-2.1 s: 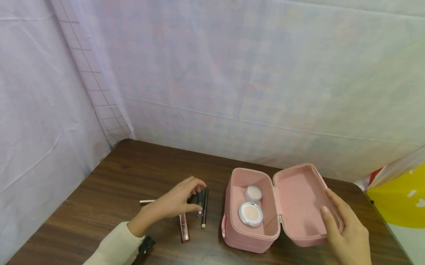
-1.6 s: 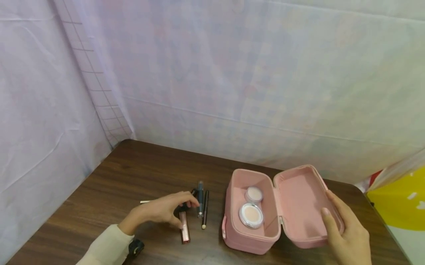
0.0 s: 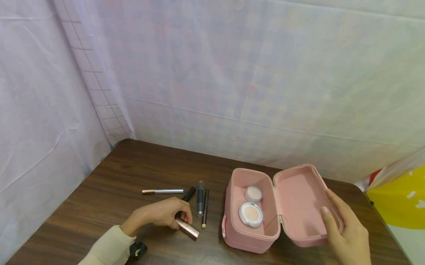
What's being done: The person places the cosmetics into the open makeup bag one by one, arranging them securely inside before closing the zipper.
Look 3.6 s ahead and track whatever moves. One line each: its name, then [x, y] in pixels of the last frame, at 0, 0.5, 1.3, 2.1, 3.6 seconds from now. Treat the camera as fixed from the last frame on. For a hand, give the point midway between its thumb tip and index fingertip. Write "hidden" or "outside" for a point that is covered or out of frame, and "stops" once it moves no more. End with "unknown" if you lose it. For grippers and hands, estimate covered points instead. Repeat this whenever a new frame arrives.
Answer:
rose-gold lipstick: [187, 227] [190, 224] [200, 216] [213, 210] [231, 207]
left hand: [190, 222] [192, 220] [203, 211] [215, 206] [235, 202]

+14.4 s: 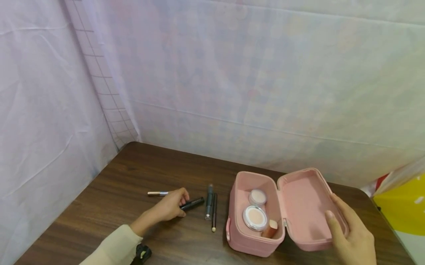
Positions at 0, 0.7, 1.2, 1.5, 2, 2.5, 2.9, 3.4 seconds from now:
black cosmetic tube: [192, 204] [192, 206] [191, 205] [191, 202] [191, 197] [199, 190] [208, 189] [224, 191]
left hand: [193, 206] [193, 208] [192, 204] [192, 202] [192, 196] [200, 190] [209, 189] [223, 190]

